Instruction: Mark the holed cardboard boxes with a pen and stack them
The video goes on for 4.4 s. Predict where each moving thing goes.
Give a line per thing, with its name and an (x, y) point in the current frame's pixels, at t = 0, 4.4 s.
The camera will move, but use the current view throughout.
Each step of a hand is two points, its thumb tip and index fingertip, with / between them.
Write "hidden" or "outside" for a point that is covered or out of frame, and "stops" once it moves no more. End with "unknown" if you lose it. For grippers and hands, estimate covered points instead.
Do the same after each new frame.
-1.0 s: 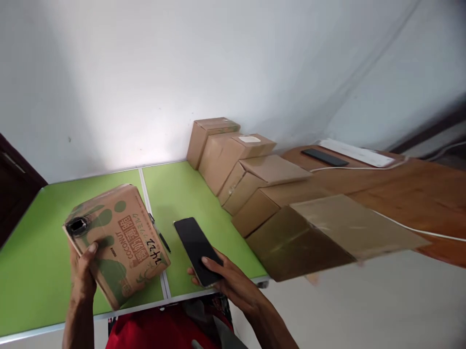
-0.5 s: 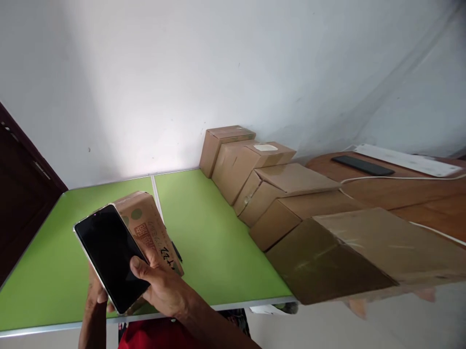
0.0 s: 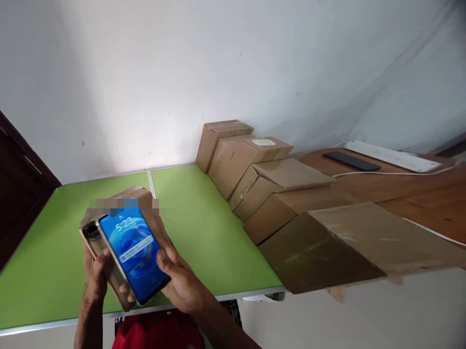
smartphone: (134, 252) (210, 223)
plain taped cardboard box: (349, 247) (339, 248)
left hand: (107, 244)/(101, 230) (277, 266)/(245, 218)
right hand: (157, 251)/(132, 234) (413, 297)/(341, 250)

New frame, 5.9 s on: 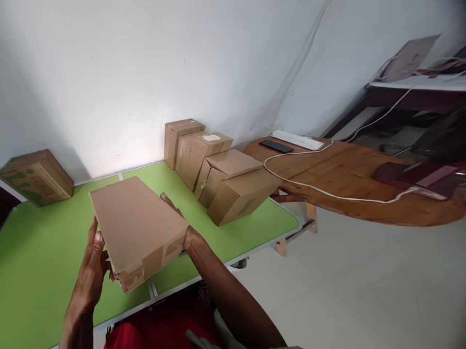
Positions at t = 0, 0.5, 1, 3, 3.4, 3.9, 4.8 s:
plain taped cardboard box: (138, 231) (128, 246) (138, 255) (95, 262) (108, 275) (113, 268) (106, 255)
right hand: (158, 192)/(141, 207) (143, 219)/(133, 233) unknown

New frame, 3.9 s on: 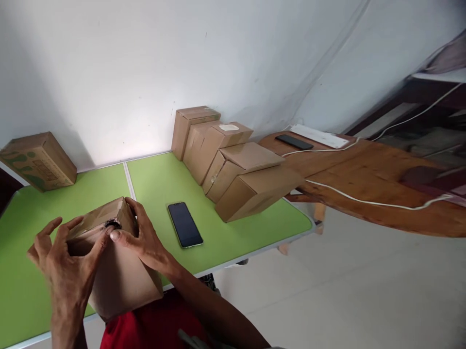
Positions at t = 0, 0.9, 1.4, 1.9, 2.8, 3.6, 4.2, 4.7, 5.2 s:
smartphone: (185, 224) (185, 224) (185, 224) (185, 224) (185, 224) (185, 224) (181, 215) (179, 222) (135, 230)
plain taped cardboard box: (116, 260) (109, 246) (108, 244) (108, 247) (107, 246) (105, 247) (104, 247) (104, 246) (101, 253)
pen: hidden hidden (145, 219) (151, 209) (169, 190) (155, 212) stops
left hand: (105, 227)/(84, 219) (98, 235)/(83, 218) (95, 223)/(86, 210) (95, 216)/(87, 211) (94, 218)/(85, 211) (90, 223)/(72, 213) unknown
right hand: (104, 237)/(120, 197) (124, 215)/(116, 197) (154, 232)/(154, 233) (124, 207)/(119, 207) (140, 190)/(140, 200) (154, 222)/(157, 221) (169, 226)/(180, 214) (178, 232)/(183, 224) (138, 251)/(132, 223)

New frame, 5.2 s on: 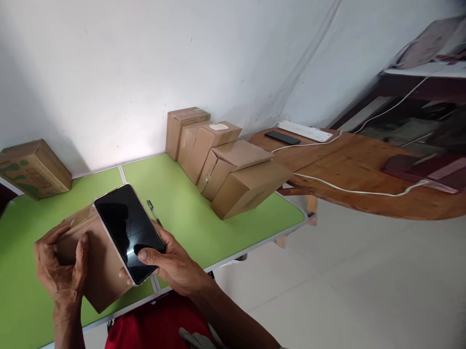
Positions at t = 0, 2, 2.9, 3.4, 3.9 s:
smartphone: (130, 234) (182, 224) stops
plain taped cardboard box: (98, 260) (86, 258) (12, 208) (20, 183) hidden
right hand: (134, 255)/(128, 227) (113, 271)/(117, 227) (35, 211)/(51, 215) unknown

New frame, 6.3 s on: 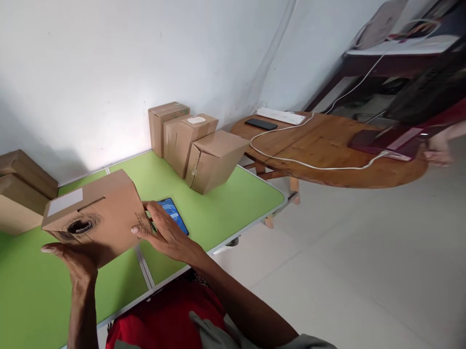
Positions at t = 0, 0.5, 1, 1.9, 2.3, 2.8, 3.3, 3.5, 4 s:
pen: (146, 217) (146, 217) (146, 217) (142, 212) (145, 209) (133, 231) (156, 218) (148, 211) (141, 212)
cardboard box with white label: (98, 219) (118, 251) (92, 265) (107, 257) (112, 254) (135, 258) (133, 255) (136, 257) (102, 258)
right hand: (129, 226)/(134, 216) (122, 226)/(133, 217) (88, 260)/(118, 203) (151, 226)/(146, 223) (125, 214)/(127, 215) (111, 234)/(110, 234) (134, 220)/(138, 227) (125, 216)/(128, 219) (143, 218)/(146, 224)

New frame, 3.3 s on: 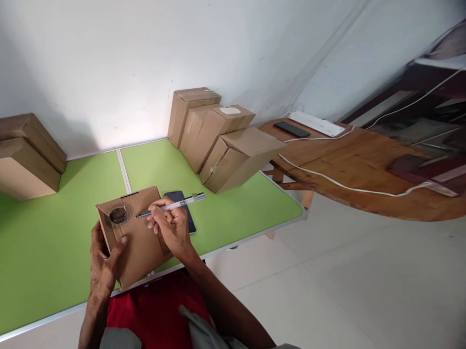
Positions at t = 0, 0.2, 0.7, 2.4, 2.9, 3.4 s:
smartphone: (181, 211) (181, 211) (181, 211) (109, 221) (122, 221) (179, 203)
pen: (171, 206) (164, 197) (149, 197) hidden hidden (153, 205)
cardboard box with white label: (135, 238) (138, 240) (104, 235) hidden (120, 219) (116, 213)
left hand: (125, 234)/(106, 219) (127, 235)/(109, 219) (98, 235)/(86, 233) unknown
right hand: (147, 204)/(148, 211) (140, 198)/(140, 202) (150, 203)/(152, 210) (112, 229)/(109, 217) (128, 226)/(123, 216) (179, 199)/(185, 208)

